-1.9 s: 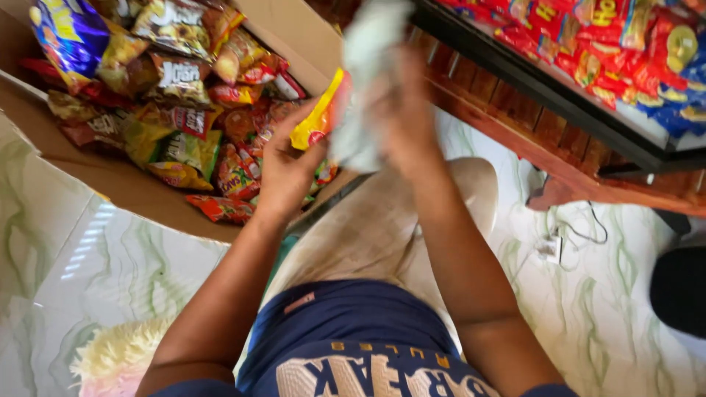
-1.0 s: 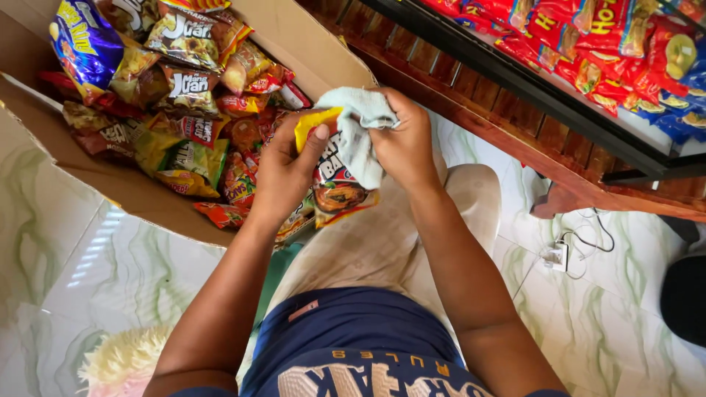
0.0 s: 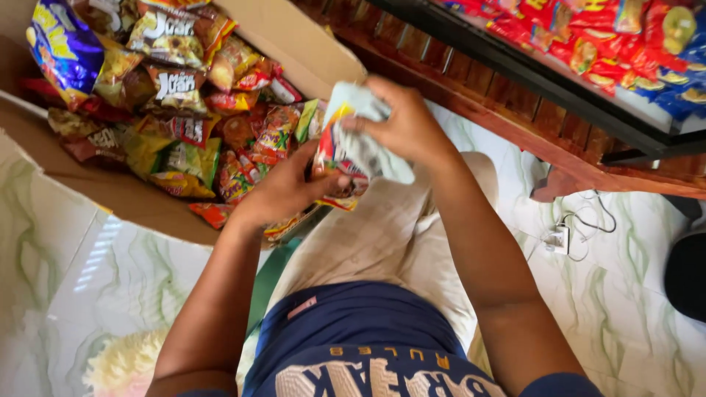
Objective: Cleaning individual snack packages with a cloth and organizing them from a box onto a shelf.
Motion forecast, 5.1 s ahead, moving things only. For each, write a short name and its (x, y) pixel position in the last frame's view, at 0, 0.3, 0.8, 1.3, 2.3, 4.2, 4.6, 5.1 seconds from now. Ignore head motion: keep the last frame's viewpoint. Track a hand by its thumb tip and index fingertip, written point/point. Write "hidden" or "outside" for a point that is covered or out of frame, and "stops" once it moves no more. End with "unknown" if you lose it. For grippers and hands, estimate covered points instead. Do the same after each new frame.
light blue cloth: (370, 132) (364, 108) (331, 141) (364, 147) (530, 19) hidden hidden (277, 114)
red and yellow Pritong Bangus cracker packet: (340, 157) (347, 152) (296, 94) (308, 83) outside hidden hidden hidden
left hand: (346, 185)/(343, 153) (349, 172)/(339, 147) (315, 136)/(304, 108) (311, 128)/(296, 99) outside unknown
right hand: (345, 130)/(356, 111) (367, 86)/(375, 81) (321, 146)/(345, 90) (359, 138)/(363, 114) outside outside unknown

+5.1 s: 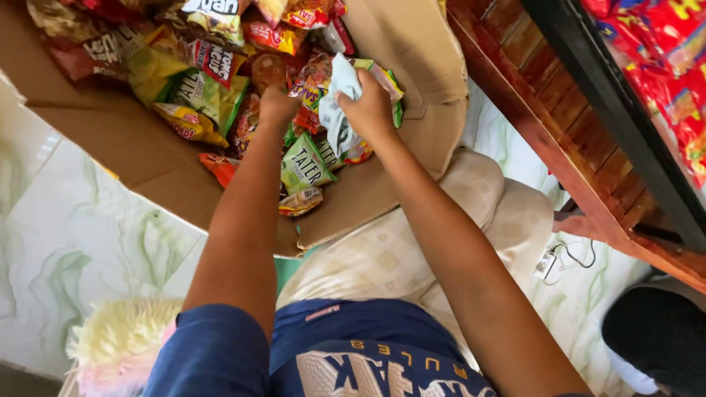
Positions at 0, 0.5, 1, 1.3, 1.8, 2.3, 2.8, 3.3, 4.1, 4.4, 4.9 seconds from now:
light blue cloth: (340, 105) (344, 105) (350, 90) (351, 47) (448, 116) (400, 165) (423, 139) (429, 104) (448, 112) (472, 89) (423, 112)
orange X Sakto snack packet: (312, 85) (318, 73) (315, 95) (336, 113) (366, 106) (342, 64) (338, 79) (364, 68) (386, 137) (386, 136) (384, 148)
left hand: (301, 96)/(288, 88) (311, 88)/(282, 73) (316, 100)/(310, 99) (338, 114)/(331, 71) (311, 110)/(353, 58) (377, 105)/(334, 59) (387, 114)/(347, 75) (391, 133)/(332, 69) (408, 180)/(392, 102) (407, 164)/(397, 110) (400, 185)/(388, 128)
right hand: (337, 93)/(346, 74) (342, 95)/(351, 76) (347, 80)/(363, 63) (340, 69)/(362, 32) (430, 96)/(422, 75) (397, 128)/(396, 115) (443, 105)/(437, 103) (467, 118)/(478, 76) (419, 130)/(445, 73) (449, 92)/(462, 67) (419, 124)/(429, 100)

